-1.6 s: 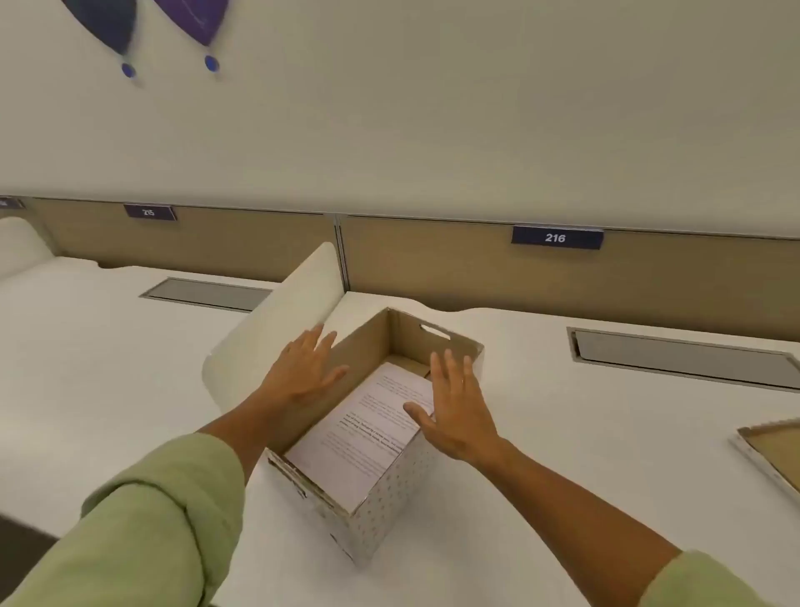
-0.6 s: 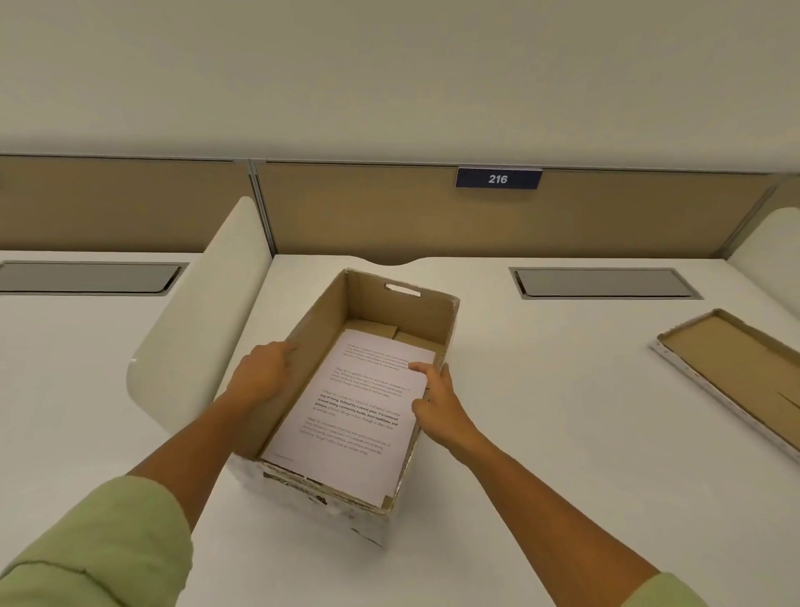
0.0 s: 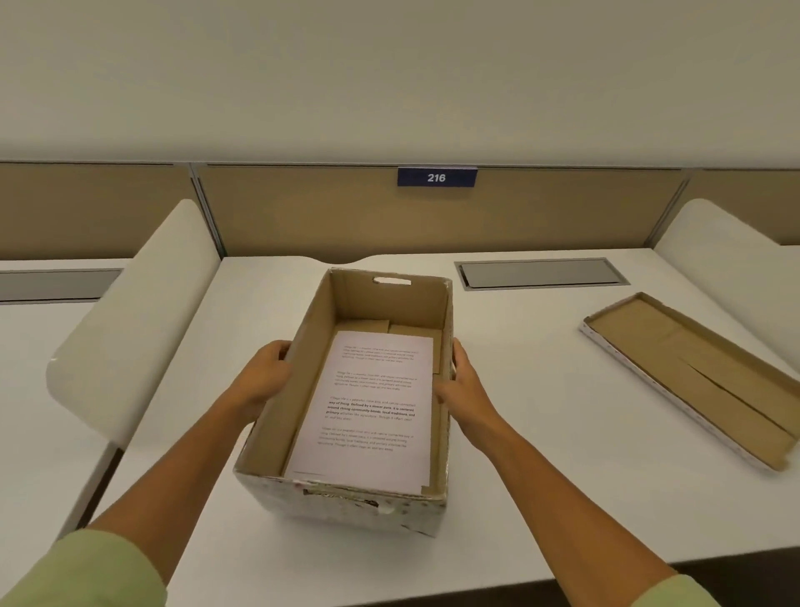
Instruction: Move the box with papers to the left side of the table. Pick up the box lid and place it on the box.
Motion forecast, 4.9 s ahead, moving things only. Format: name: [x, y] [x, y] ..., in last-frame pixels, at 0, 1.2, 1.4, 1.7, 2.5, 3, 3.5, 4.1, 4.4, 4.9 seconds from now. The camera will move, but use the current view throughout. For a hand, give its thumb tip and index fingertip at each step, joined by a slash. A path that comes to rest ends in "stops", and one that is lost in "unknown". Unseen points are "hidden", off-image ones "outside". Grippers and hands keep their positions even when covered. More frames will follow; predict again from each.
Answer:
heart-patterned cardboard box with papers: [362, 400] [532, 397] [525, 406] [527, 420] [518, 420] [492, 410] stops
left hand: [312, 358]/[308, 349] [497, 373]/[482, 356] [497, 377]/[479, 364] [516, 393]/[489, 378] [526, 401]/[470, 363] [620, 404]/[567, 358] [770, 420]/[739, 365] [744, 398]/[700, 368] [728, 400]/[682, 377] [725, 400]/[680, 374]
right hand: [426, 382]/[443, 337] [630, 374]/[625, 330] [616, 382]/[612, 340] [603, 386]/[606, 353] [611, 368]/[608, 357] [695, 395]/[679, 371] [796, 421]/[793, 385] [759, 383]/[763, 351] [737, 376]/[729, 347] [744, 362]/[724, 350]

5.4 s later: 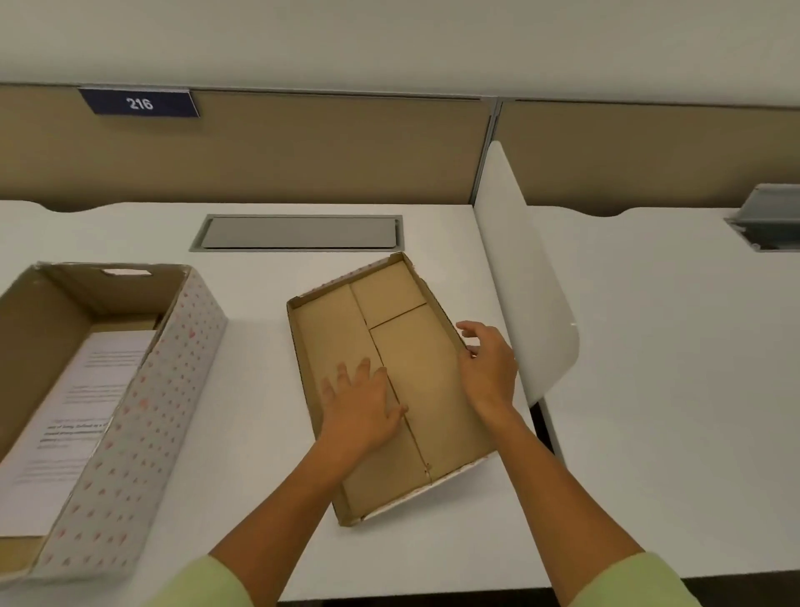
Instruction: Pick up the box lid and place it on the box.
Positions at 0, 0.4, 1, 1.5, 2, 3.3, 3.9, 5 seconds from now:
heart-patterned cardboard box lid: [390, 386] [387, 414] [325, 470] [177, 578] outside outside outside [2, 402]
left hand: [407, 400]/[384, 366] [434, 386]/[406, 364] [360, 385]/[361, 377] [202, 503]/[177, 438] outside outside outside outside
right hand: [462, 342]/[458, 323] [450, 367]/[459, 327] [355, 401]/[386, 351] [165, 525]/[206, 466] [245, 557]/[340, 491] outside outside [29, 374]/[89, 346]

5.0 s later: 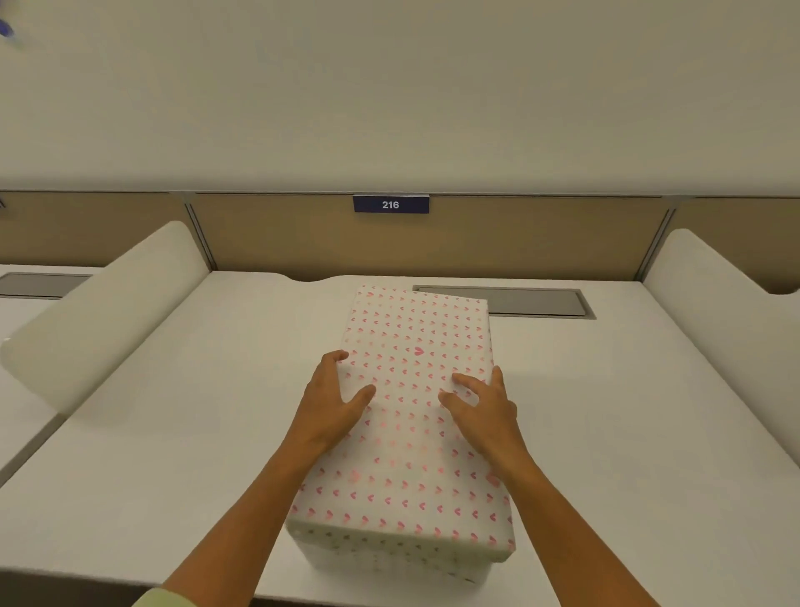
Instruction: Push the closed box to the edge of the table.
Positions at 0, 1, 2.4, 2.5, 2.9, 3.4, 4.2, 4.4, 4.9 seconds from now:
heart-patterned cardboard box lid: [410, 411] [394, 416] stops
left hand: [376, 384]/[348, 351] [365, 401]/[335, 363] [362, 306]/[352, 310] [361, 307]/[354, 313] [384, 330]/[368, 307] [389, 378]/[382, 347] [384, 384]/[370, 350] [368, 382]/[342, 348] [366, 382]/[320, 360]
right hand: [440, 388]/[455, 373] [422, 403]/[447, 374] [384, 391]/[412, 358] [383, 392]/[410, 358] [390, 384]/[419, 349] [392, 388]/[419, 355] [413, 382]/[437, 351] [428, 387]/[460, 351] [428, 394]/[467, 368]

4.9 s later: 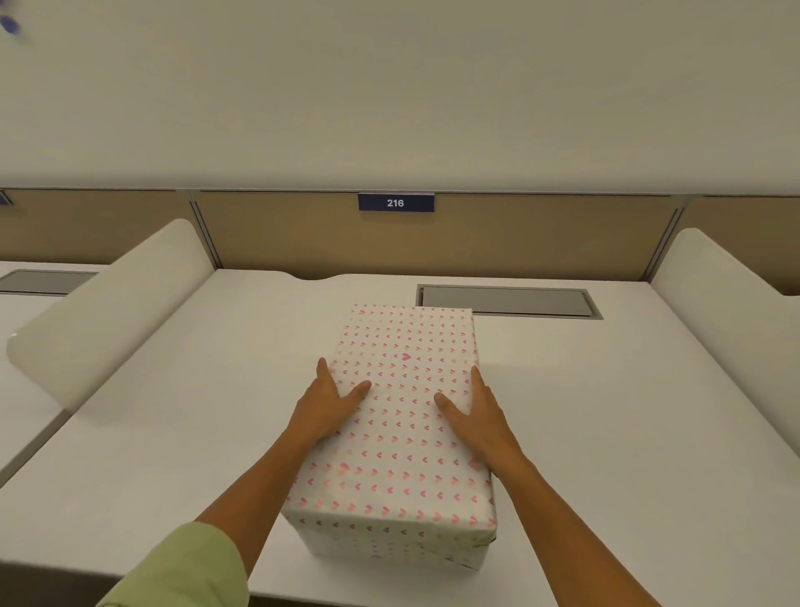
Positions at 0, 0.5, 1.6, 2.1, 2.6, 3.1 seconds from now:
heart-patterned cardboard box with papers: [392, 548] [397, 546] [244, 456] [168, 377] [160, 360] [163, 355]
heart-patterned cardboard box lid: [400, 411] [400, 412] [264, 326] [204, 296] [190, 291] [191, 290]
left hand: [370, 381]/[324, 358] [365, 378]/[329, 384] [223, 287]/[191, 294] [177, 263]/[157, 271] [170, 264]/[153, 273] [172, 267]/[153, 272]
right hand: [433, 393]/[473, 367] [435, 395]/[472, 363] [293, 321]/[338, 285] [210, 276]/[260, 258] [192, 276]/[237, 259] [194, 276]/[238, 262]

